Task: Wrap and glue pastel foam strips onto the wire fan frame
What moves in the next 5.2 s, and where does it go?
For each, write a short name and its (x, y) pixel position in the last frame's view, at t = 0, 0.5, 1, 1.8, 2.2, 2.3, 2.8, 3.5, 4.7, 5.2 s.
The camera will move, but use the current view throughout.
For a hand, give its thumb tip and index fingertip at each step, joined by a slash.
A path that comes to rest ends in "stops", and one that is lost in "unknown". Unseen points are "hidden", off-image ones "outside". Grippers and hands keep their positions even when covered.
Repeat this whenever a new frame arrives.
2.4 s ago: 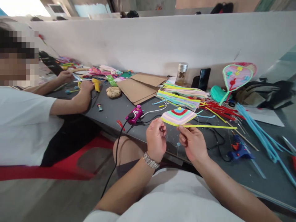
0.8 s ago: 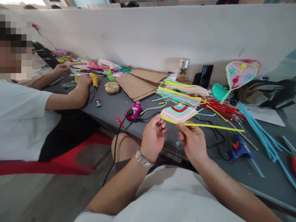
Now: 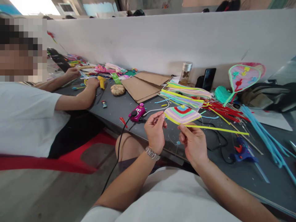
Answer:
long yellow fuzzy strip: (201, 127) (201, 127) (200, 127) (202, 127) (202, 129) (205, 129) (190, 127) (190, 131) (194, 127) (193, 129)
left hand: (165, 114)/(163, 113) (167, 115)/(164, 113) (168, 115)/(165, 117) (167, 122)/(164, 117) (186, 125)/(183, 127) (187, 124)/(182, 127) (183, 122)/(178, 126) (182, 129)/(179, 128) (184, 128)/(177, 132) (182, 131)/(177, 135)
right hand: (180, 124)/(182, 129) (180, 125)/(182, 128) (180, 124)/(183, 128) (183, 124)/(185, 126) (184, 125)/(184, 129) (185, 126)/(184, 128) (189, 135)/(185, 135) (185, 132)/(181, 130) (200, 127)/(198, 131) (200, 128)/(197, 129)

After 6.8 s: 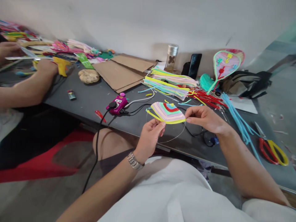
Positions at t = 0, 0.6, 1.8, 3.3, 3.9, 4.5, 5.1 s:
wire fan frame with pastel stripes: (167, 116) (167, 115) (161, 109) (162, 110) (171, 114) (139, 132) (150, 124)
long yellow fuzzy strip: (178, 122) (179, 122) (175, 116) (174, 115) (186, 126) (161, 151) (161, 139)
left hand: (167, 123)/(162, 129) (167, 122)/(162, 129) (161, 117)/(158, 125) (161, 116)/(158, 124) (165, 121)/(162, 125) (158, 138)/(148, 137) (155, 122)/(157, 120)
right hand: (184, 121)/(186, 120) (186, 123)/(186, 121) (186, 115)/(184, 116) (181, 114)/(182, 113) (192, 113)/(189, 111) (165, 121)/(159, 122) (159, 110)/(163, 112)

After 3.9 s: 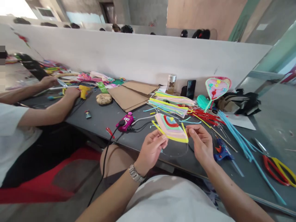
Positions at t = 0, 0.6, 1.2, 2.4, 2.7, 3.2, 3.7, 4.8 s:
wire fan frame with pastel stripes: (171, 130) (146, 145) (154, 139) (156, 146) (156, 146) (156, 145) (156, 145) (157, 147)
long yellow fuzzy strip: (184, 141) (164, 163) (164, 153) (161, 147) (159, 146) (156, 143) (153, 140) (157, 145)
blue hot glue gun: (222, 150) (222, 150) (222, 150) (222, 150) (222, 150) (222, 150) (222, 150) (176, 136)
left hand: (167, 136)/(165, 140) (161, 150)/(153, 151) (159, 137)/(160, 136) (153, 134)/(156, 133) (153, 135)/(156, 134) unknown
right hand: (189, 129)/(187, 128) (167, 136)/(162, 138) (162, 127)/(165, 129) (159, 143)/(162, 143) (161, 143)/(160, 142) (190, 143)/(189, 142) (216, 149)/(222, 162) (175, 140)/(175, 138)

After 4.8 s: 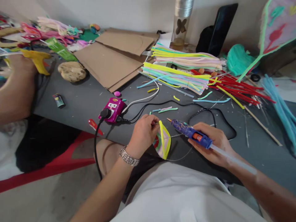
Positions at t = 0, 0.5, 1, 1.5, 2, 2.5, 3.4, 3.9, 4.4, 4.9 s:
long yellow fuzzy strip: (163, 141) (162, 142) (164, 143) (165, 143) (165, 146) (175, 153) stops
blue hot glue gun: (192, 134) (174, 125) (176, 131) (176, 132) (176, 132) (179, 133) (178, 139) stops
left hand: (156, 126)/(159, 125) (155, 127)/(158, 125) (157, 126)/(159, 125) (157, 123)/(159, 125) (159, 122)/(159, 125) (166, 127)/(162, 125) (162, 125)/(158, 125) (162, 127)/(157, 123) stops
right hand: (191, 141)/(191, 137) (172, 132)/(174, 134) (173, 138)/(173, 137) (173, 139)/(174, 137) (173, 139)/(173, 137) (174, 139)/(176, 138) (183, 145)/(180, 140) (181, 145)/(179, 141) (181, 145)/(180, 142) (181, 145)/(181, 143)

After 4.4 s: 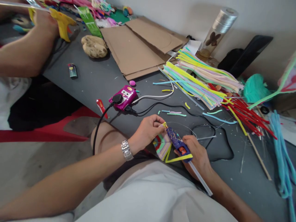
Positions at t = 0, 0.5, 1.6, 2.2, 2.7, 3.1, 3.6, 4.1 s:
long yellow fuzzy strip: (176, 160) (176, 160) (177, 160) (177, 160) (176, 160) (174, 159) (171, 161) (169, 163)
blue hot glue gun: (179, 144) (179, 144) (179, 145) (179, 144) (180, 145) (197, 138) (263, 169) (255, 175)
right hand: (181, 152)/(181, 149) (181, 152)/(182, 150) (181, 152)/(182, 150) (181, 151)/(182, 151) (183, 152)/(183, 150) (186, 148)/(187, 144) (262, 168)/(255, 167) (265, 188)/(266, 184)

